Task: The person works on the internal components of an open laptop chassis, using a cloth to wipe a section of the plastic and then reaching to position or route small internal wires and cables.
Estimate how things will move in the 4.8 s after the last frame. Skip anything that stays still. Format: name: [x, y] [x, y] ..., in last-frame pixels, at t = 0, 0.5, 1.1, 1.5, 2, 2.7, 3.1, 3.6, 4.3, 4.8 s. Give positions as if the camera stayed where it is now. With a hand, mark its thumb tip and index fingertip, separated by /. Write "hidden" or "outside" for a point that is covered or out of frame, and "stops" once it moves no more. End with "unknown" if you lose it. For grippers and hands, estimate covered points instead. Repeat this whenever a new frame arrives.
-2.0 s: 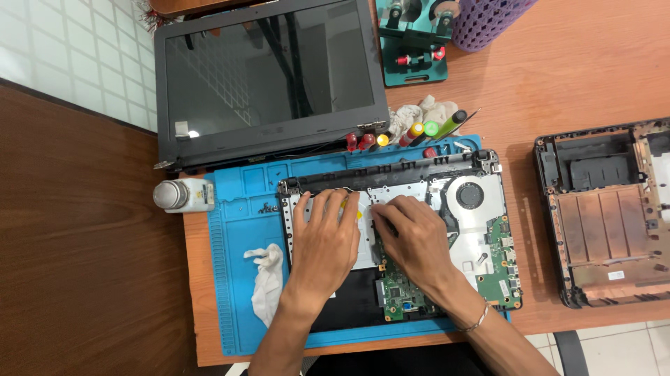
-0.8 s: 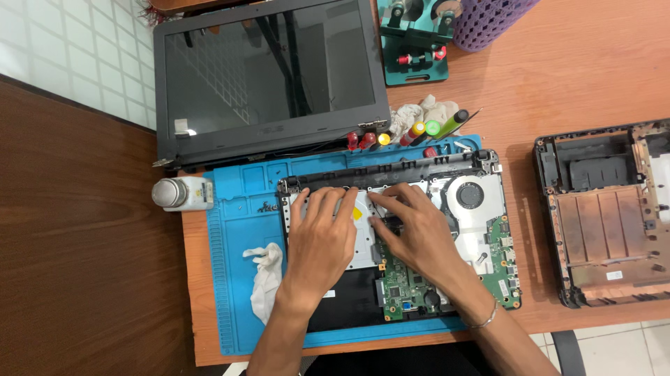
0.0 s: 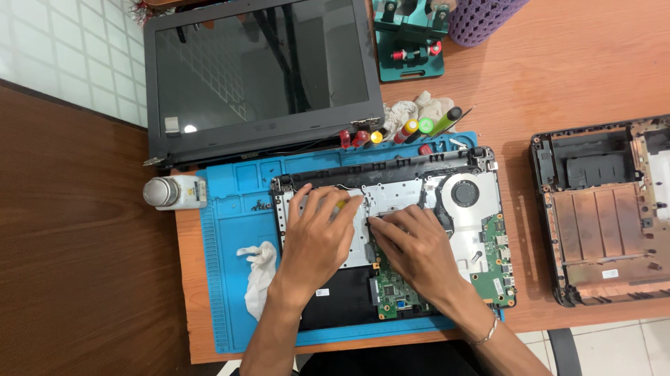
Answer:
left hand: [350, 221]/[358, 199] [350, 224]/[363, 205] [358, 224]/[365, 210] [374, 239]/[376, 234] [374, 234]/[373, 228] [347, 220]/[357, 210] [373, 235]/[376, 222] [381, 238]/[381, 231] [370, 236]/[381, 230] [369, 238]/[382, 230]
right hand: [379, 236]/[373, 219] [379, 242]/[372, 225] [397, 250]/[400, 235] [398, 248]/[399, 232] [399, 246]/[402, 231] [389, 243]/[387, 233] [388, 240]/[389, 230] [395, 238]/[397, 227] [401, 237]/[406, 227] [401, 236]/[406, 227]

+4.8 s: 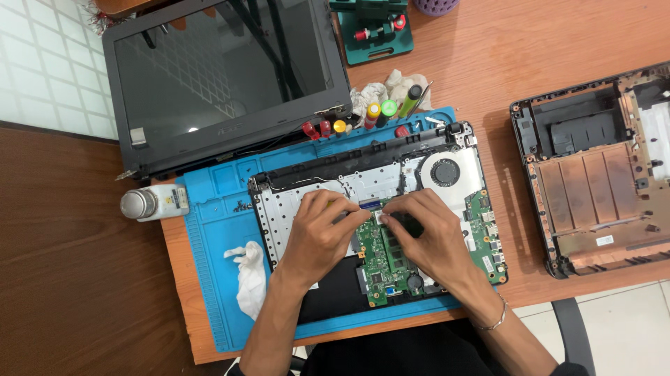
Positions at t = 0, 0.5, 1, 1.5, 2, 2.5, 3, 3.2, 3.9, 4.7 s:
left hand: [353, 225]/[365, 216] [353, 225]/[367, 215] [361, 225]/[370, 214] [364, 225]/[371, 215] [350, 221]/[366, 212] [345, 216]/[351, 203] [328, 206]/[332, 184] [325, 206]/[330, 185] [332, 204]/[331, 179] [320, 204]/[322, 180]
right hand: [385, 220]/[388, 210] [385, 219]/[389, 210] [388, 220]/[391, 211] [391, 217]/[391, 210] [391, 217]/[391, 210] [385, 220]/[386, 211] [371, 222]/[372, 211] [371, 223]/[372, 211] [354, 213]/[351, 188] [344, 201]/[346, 185]

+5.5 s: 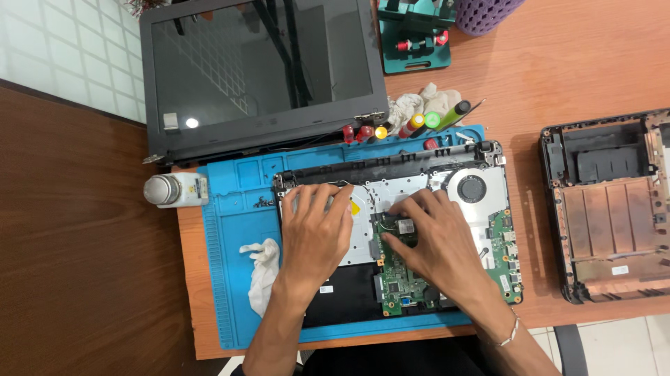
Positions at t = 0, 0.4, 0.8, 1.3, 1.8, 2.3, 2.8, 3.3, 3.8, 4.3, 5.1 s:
left hand: [348, 210]/[350, 187] [378, 233]/[381, 222] [382, 226]/[383, 223] [366, 226]/[371, 223] [353, 219]/[362, 213] [352, 219]/[360, 211] [352, 220]/[360, 208] [350, 213]/[359, 191] [356, 214]/[359, 189] stops
right hand: [385, 238]/[395, 215] [394, 240]/[397, 219] [395, 238]/[400, 222] [396, 239]/[400, 224] [389, 235]/[396, 227] [382, 228]/[385, 216] [392, 209]/[396, 205] [384, 202]/[391, 197] [373, 206]/[379, 201] [374, 209]/[376, 201] [376, 206]/[374, 195]

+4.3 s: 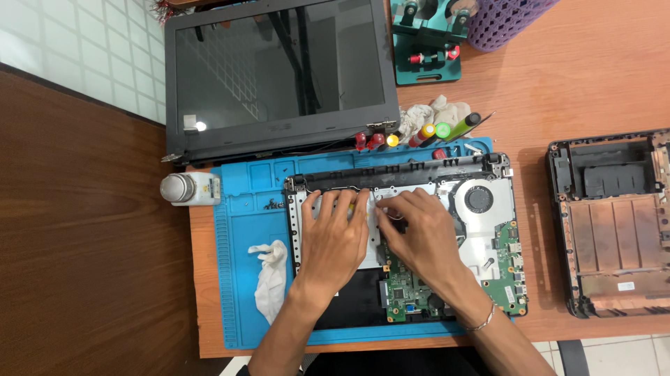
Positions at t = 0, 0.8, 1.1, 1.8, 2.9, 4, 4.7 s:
right hand: [380, 214]/[382, 205] [382, 211]/[380, 199] [378, 202]/[385, 201] [372, 201]/[378, 201] [380, 220]/[372, 200] [389, 220]/[385, 202] [387, 217]/[381, 198]

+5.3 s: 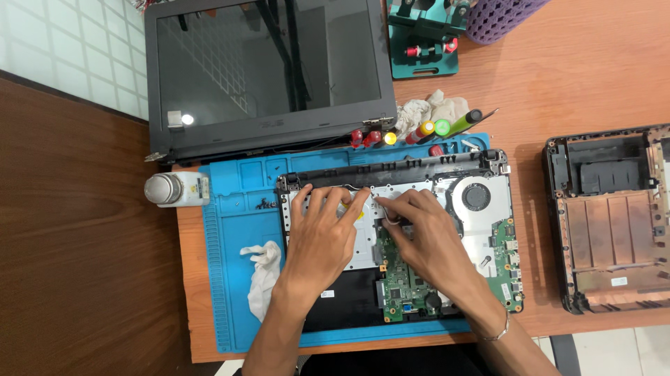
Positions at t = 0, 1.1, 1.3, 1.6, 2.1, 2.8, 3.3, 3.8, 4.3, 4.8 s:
left hand: [350, 222]/[366, 189] [349, 224]/[366, 191] [350, 223]/[367, 191] [351, 223]/[367, 190] [350, 223]/[366, 190] [341, 220]/[350, 192] [349, 221]/[356, 191] [355, 227]/[361, 190] [345, 226]/[354, 202] [340, 225]/[347, 199]
right hand: [387, 223]/[378, 201] [398, 220]/[398, 213] [401, 219]/[399, 213] [398, 213]/[397, 208] [390, 202]/[393, 201] [378, 223]/[378, 216] [374, 226]/[377, 212] [375, 218]/[375, 195] [377, 224]/[371, 194] [379, 230]/[369, 190]

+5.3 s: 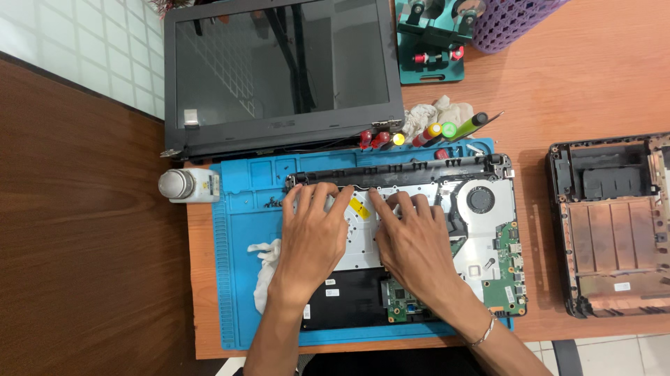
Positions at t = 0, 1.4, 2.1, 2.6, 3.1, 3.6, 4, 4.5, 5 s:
left hand: [342, 218]/[350, 187] [351, 222]/[365, 198] [367, 226]/[379, 208] [377, 229]/[381, 219] [386, 234]/[396, 224] [399, 242]/[403, 233] [399, 243]/[401, 236] [398, 241]/[399, 234] [396, 237]/[397, 229]
right hand: [383, 231]/[374, 191] [405, 252]/[412, 232] [409, 248]/[409, 237] [406, 248]/[410, 240] [413, 243]/[414, 235] [414, 245]/[416, 238] [422, 247]/[424, 239] [418, 252]/[416, 239] [418, 254]/[411, 237]

